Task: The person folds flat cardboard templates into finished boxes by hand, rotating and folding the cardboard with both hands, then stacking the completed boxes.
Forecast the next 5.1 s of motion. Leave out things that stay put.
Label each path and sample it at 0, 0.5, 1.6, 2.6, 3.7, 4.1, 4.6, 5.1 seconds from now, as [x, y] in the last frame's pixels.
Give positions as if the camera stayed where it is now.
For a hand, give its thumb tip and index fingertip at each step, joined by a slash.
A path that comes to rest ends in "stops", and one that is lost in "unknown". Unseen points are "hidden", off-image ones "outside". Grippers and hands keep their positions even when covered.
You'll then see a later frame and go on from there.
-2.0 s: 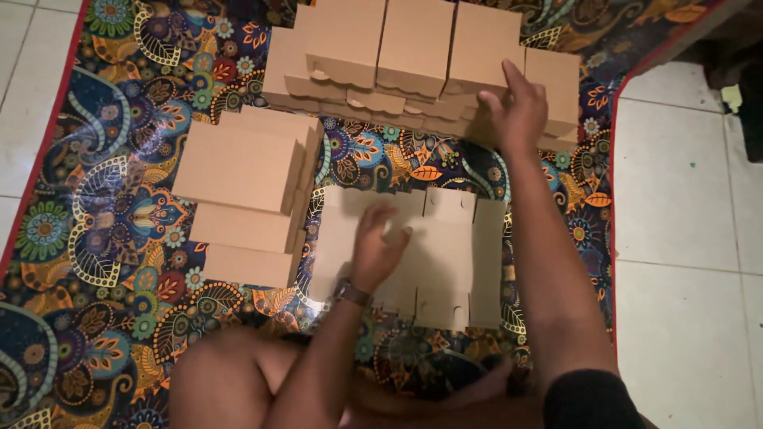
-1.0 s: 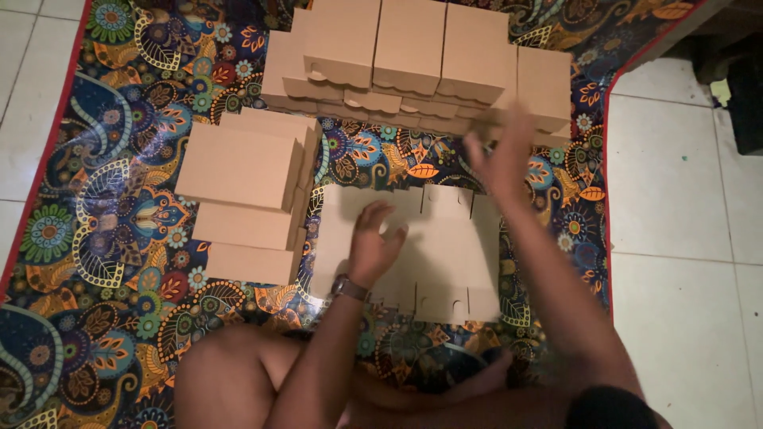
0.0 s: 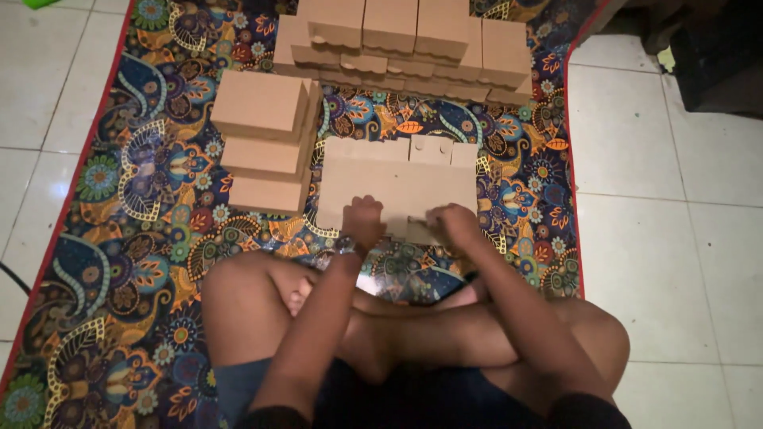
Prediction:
die-cut cardboard box template: [398, 191] [373, 181] [404, 180] [400, 179] [402, 179] [398, 178] [395, 178] [399, 185]
left hand: [385, 224]/[380, 209] [429, 246]/[420, 244] [360, 200]/[358, 188] [393, 230]/[391, 204] [374, 208]/[384, 195] [365, 224]/[378, 206] [371, 230]/[365, 210] [384, 262]/[370, 263]
right hand: [429, 229]/[432, 226] [427, 180]/[434, 185] [442, 223]/[454, 216] [420, 236]/[414, 211] [409, 232]/[399, 214] [409, 242]/[384, 218] [404, 246]/[381, 229] [405, 259]/[388, 242]

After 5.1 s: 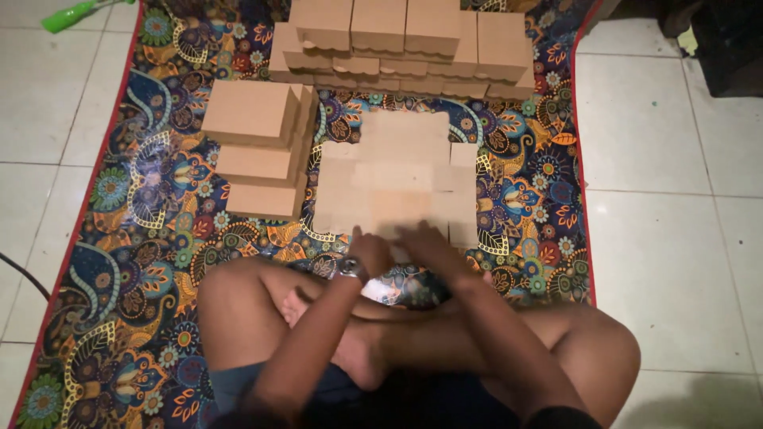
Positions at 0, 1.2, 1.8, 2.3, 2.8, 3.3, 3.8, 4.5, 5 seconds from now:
die-cut cardboard box template: [402, 181] [402, 191] [400, 229] [402, 236] [402, 231] [404, 234] [395, 222] [406, 197] [403, 198]
left hand: [388, 258]/[375, 259] [391, 204]/[378, 194] [371, 195]/[361, 186] [379, 202]/[383, 200] [375, 195]/[379, 172] [382, 194]/[382, 174] [366, 178]/[358, 159] [381, 245]/[385, 240] [374, 250]/[371, 243]
right hand: [411, 255]/[394, 239] [419, 204]/[420, 199] [435, 208]/[443, 198] [436, 217]/[425, 203] [429, 209]/[426, 192] [431, 212]/[423, 183] [436, 197]/[433, 170] [414, 260]/[415, 245] [418, 261]/[423, 250]

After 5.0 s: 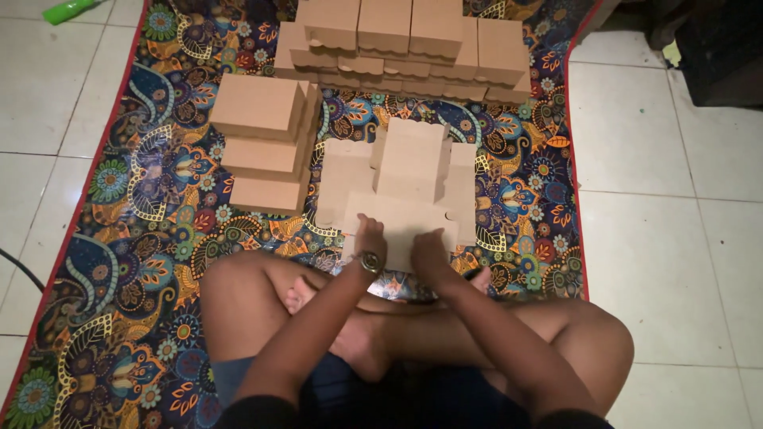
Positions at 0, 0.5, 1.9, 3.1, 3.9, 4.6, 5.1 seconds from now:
die-cut cardboard box template: [404, 198] [404, 192] [410, 184] [416, 176] [424, 203] [409, 214] [408, 225]
left hand: [375, 248]/[372, 242] [383, 240]/[378, 239] [394, 222]/[389, 216] [403, 183]/[396, 161] [396, 208]/[386, 182] [377, 172]/[384, 166] [391, 183]/[390, 182]
right hand: [418, 260]/[422, 249] [418, 246]/[427, 235] [426, 223]/[431, 214] [429, 197]/[431, 186] [449, 194]/[470, 178] [449, 173]/[445, 168] [425, 188]/[424, 185]

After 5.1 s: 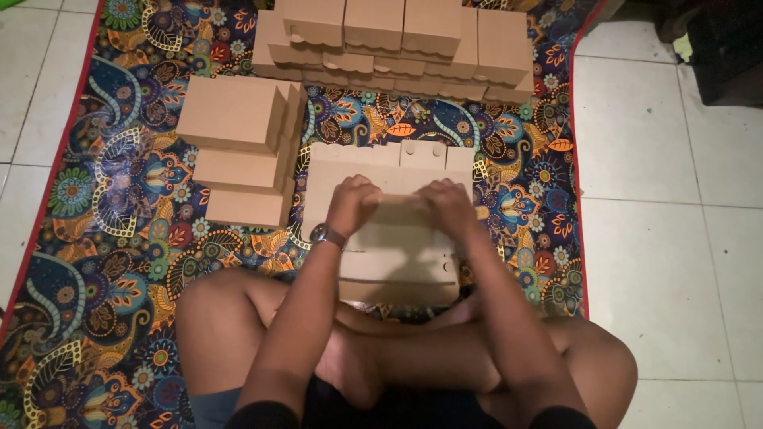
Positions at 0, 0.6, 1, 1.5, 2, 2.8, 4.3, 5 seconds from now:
die-cut cardboard box template: [399, 241] [397, 241] [400, 252] [408, 246] [402, 223] [400, 228] [410, 187] [410, 179]
left hand: [380, 196]/[380, 195] [373, 203]/[371, 207] [390, 235]/[384, 228] [386, 232]/[387, 233] [358, 214]/[335, 189] [348, 194]/[346, 187] [363, 222]/[355, 214] [374, 226]/[372, 226]
right hand: [417, 202]/[416, 198] [429, 207]/[422, 201] [421, 255]/[416, 241] [442, 238]/[447, 223] [446, 238]/[449, 227] [440, 194]/[448, 191] [368, 266]/[377, 250] [383, 236]/[386, 224]

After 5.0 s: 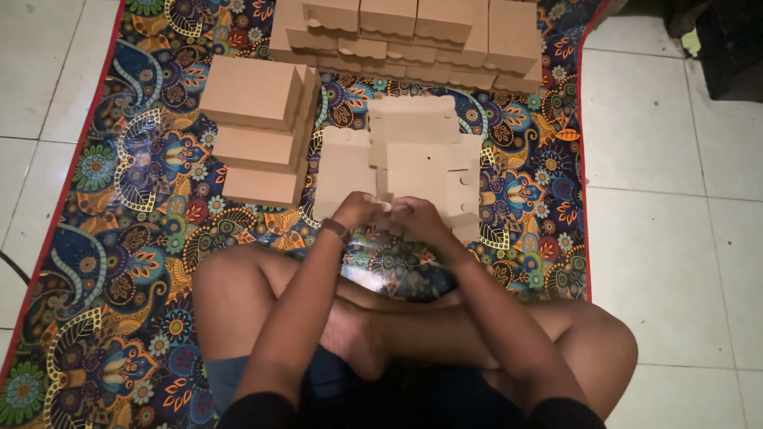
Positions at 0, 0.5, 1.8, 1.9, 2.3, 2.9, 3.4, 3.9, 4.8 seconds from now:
die-cut cardboard box template: [417, 164] [418, 167] [418, 165] [419, 164] [415, 167] [403, 161] [398, 157] [397, 155] [409, 166]
left hand: [381, 209]/[379, 210] [388, 205]/[382, 208] [401, 208]/[393, 207] [397, 203]/[388, 204] [366, 196]/[369, 192] [407, 198]/[394, 178] [410, 196]/[413, 192] [409, 201]/[418, 191] [405, 201]/[389, 159]
right hand: [390, 218]/[393, 208] [394, 217]/[394, 205] [397, 221]/[394, 210] [401, 218]/[396, 208] [404, 203]/[405, 199] [442, 202]/[447, 204] [417, 196]/[432, 182] [417, 197]/[419, 193] [442, 194]/[457, 187]

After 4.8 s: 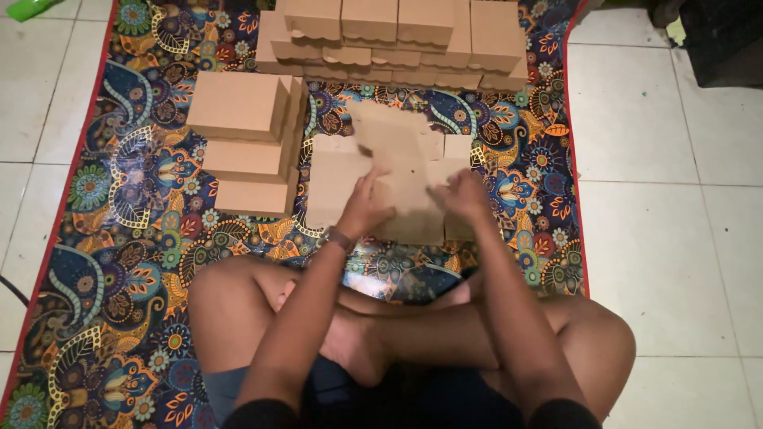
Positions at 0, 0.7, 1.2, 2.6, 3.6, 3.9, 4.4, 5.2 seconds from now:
die-cut cardboard box template: [399, 169] [425, 174] [420, 180] [395, 172] [368, 179] [358, 180] [365, 174] [379, 174]
left hand: [396, 205]/[379, 163] [388, 194]/[392, 197] [387, 194]/[389, 197] [365, 177]/[362, 173] [368, 180]/[365, 170] [359, 178]/[361, 169] [392, 195]/[395, 181] [407, 197]/[411, 181]
right hand: [434, 195]/[449, 188] [404, 192]/[401, 190] [400, 197]/[398, 197] [436, 178]/[459, 159] [396, 203]/[400, 197] [398, 196]/[401, 197] [408, 191]/[407, 193] [406, 190]/[419, 181]

